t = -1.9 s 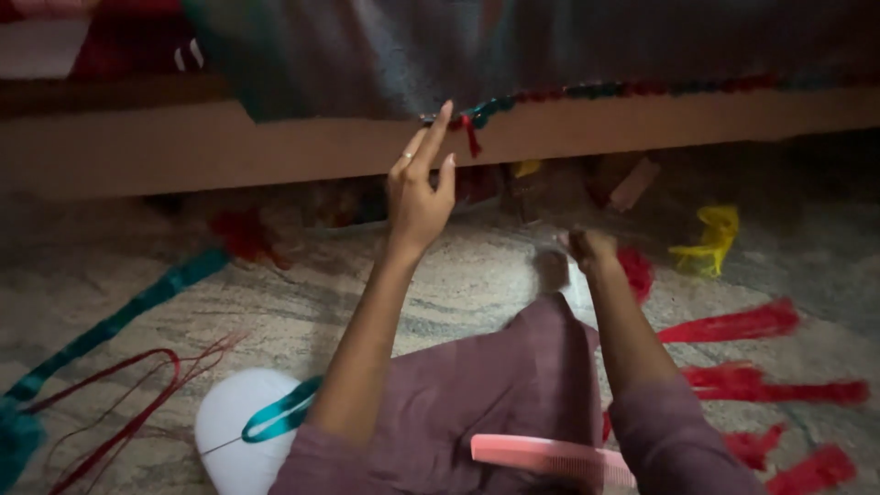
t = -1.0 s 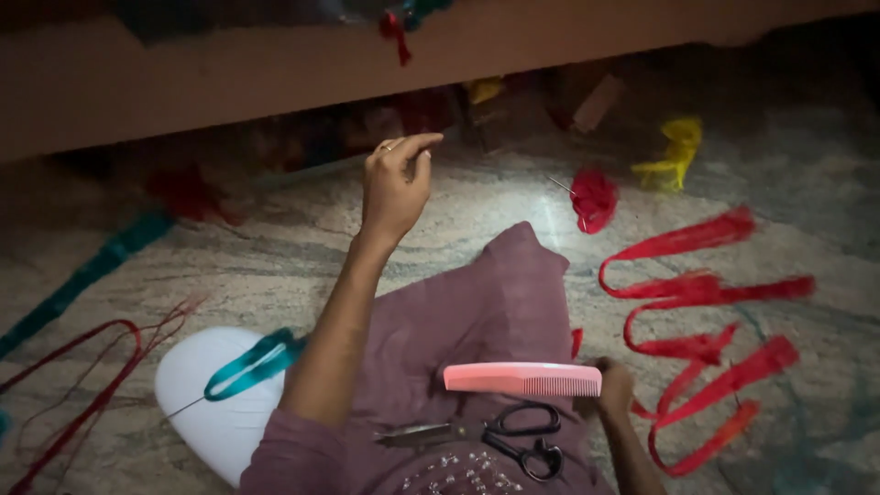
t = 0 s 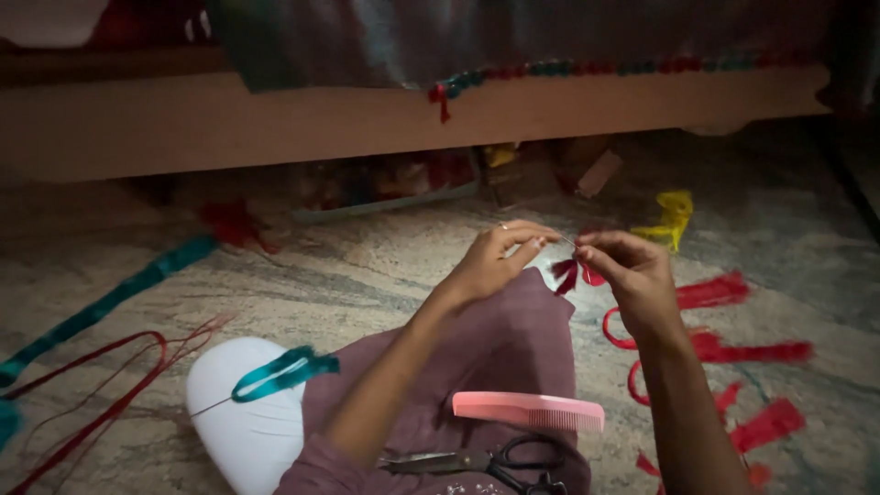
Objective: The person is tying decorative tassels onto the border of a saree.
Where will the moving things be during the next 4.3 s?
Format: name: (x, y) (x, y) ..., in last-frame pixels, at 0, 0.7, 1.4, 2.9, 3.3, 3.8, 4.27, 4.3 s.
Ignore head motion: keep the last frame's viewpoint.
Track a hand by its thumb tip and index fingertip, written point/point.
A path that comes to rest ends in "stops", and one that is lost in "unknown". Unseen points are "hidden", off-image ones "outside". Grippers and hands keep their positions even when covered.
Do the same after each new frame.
red tassel thread bundle with needle: (565, 274) (536, 227) (492, 217) (450, 130) (452, 129) (450, 127) (446, 122) (446, 121)
left hand: (541, 242)/(556, 235) (514, 221)/(519, 232) (466, 192)/(468, 198) (452, 128)/(449, 129) (452, 129)/(449, 131) (450, 129)/(447, 131) (449, 129)/(447, 124) (449, 129)/(447, 123)
right hand: (588, 251)/(583, 243) (556, 218)/(552, 210) (538, 222)/(536, 221) (476, 128)/(468, 123) (467, 129)/(460, 126) (462, 131)/(455, 125) (454, 116)/(457, 98) (453, 115)/(455, 102)

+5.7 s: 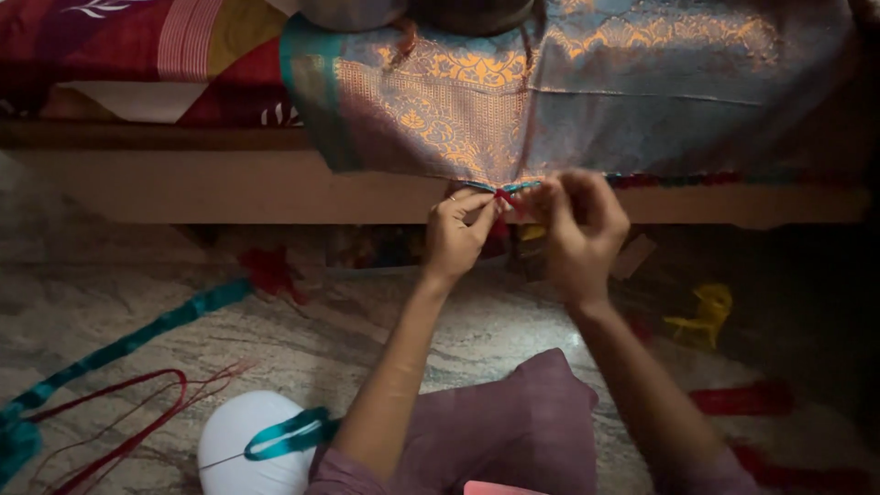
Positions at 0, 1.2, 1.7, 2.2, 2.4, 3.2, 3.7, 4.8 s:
pink comb: (498, 490) (498, 490) (498, 490) (498, 490) (498, 490) (520, 458) (570, 198) (587, 241)
red tassel thread bundle with needle: (506, 203) (495, 216) (488, 216) (487, 220) (489, 220) (484, 226) (487, 229) (489, 232)
left hand: (496, 201)/(501, 195) (490, 203)/(500, 202) (481, 206)/(486, 209) (479, 194)/(484, 197) (486, 191)/(487, 203) (490, 185)/(499, 193) (486, 192)/(494, 201) (492, 201)/(499, 211)
right hand: (550, 181)/(545, 182) (604, 427)/(620, 430) (492, 176)/(488, 189) (490, 213)/(476, 219) (493, 214)/(478, 220) (524, 444)/(514, 443) (540, 213)/(528, 198) (538, 219)/(524, 220)

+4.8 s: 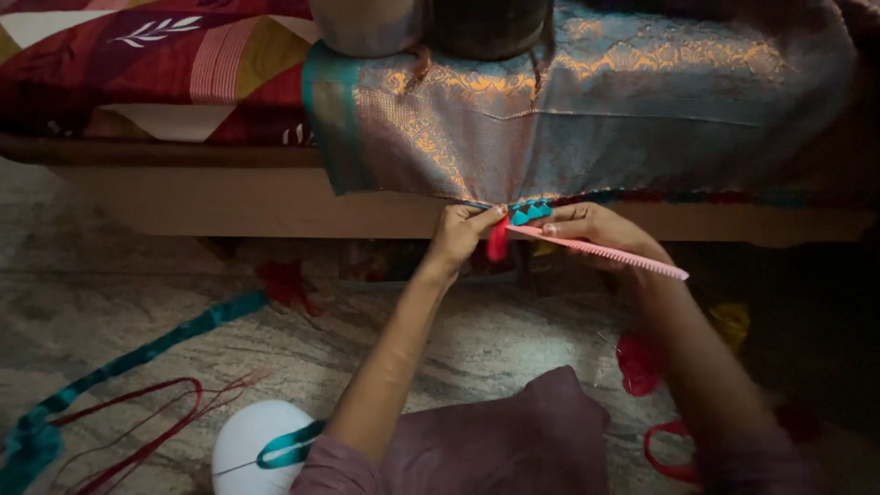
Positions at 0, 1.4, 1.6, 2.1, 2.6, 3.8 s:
pink comb: (598, 250) (561, 432) stops
left hand: (501, 208)/(508, 218) (499, 238)/(497, 231) (497, 221)/(505, 226) (507, 233)/(506, 233) (417, 214)/(417, 206) (511, 219)/(508, 215)
right hand: (547, 227)/(532, 228) (505, 218)/(495, 226) (509, 236)/(494, 238) (514, 220)/(511, 224) (512, 223)/(500, 230) (503, 141)/(498, 128)

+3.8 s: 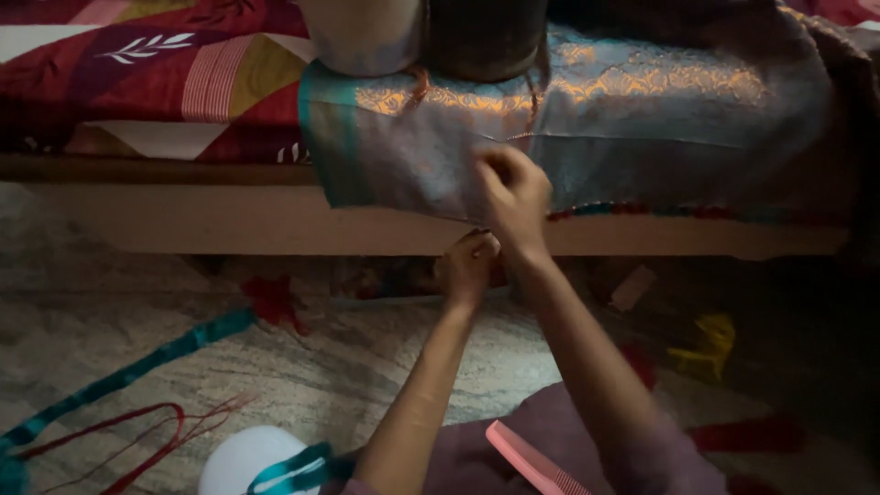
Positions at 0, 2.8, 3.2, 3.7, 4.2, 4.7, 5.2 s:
red tassel thread bundle with needle: hidden (483, 218) (481, 241) (485, 239) (484, 234) (484, 228) (481, 235)
left hand: (497, 239)/(494, 235) (487, 213)/(483, 211) (483, 217)/(495, 218) (486, 216)/(494, 221) (487, 224)/(488, 227) (482, 231)/(478, 230) (482, 234)/(488, 237)

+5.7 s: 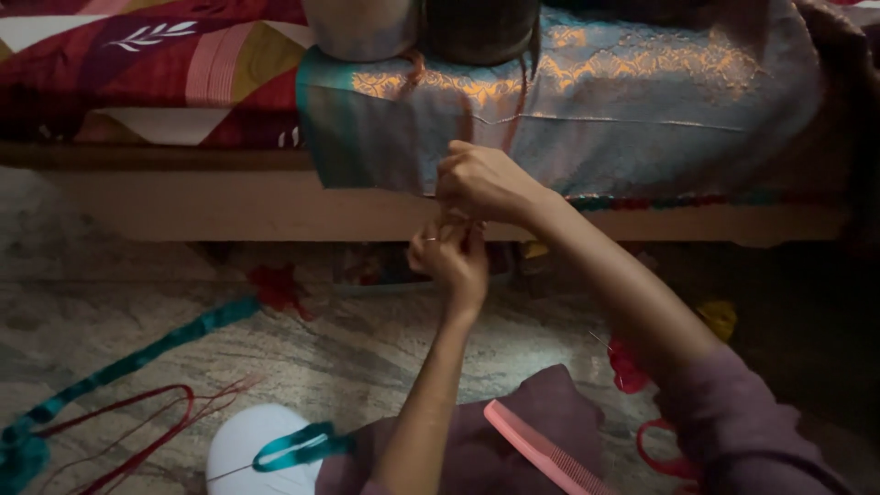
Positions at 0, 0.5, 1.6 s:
right hand: (451, 209)/(447, 197) (497, 232)/(488, 219) (495, 226)/(492, 216)

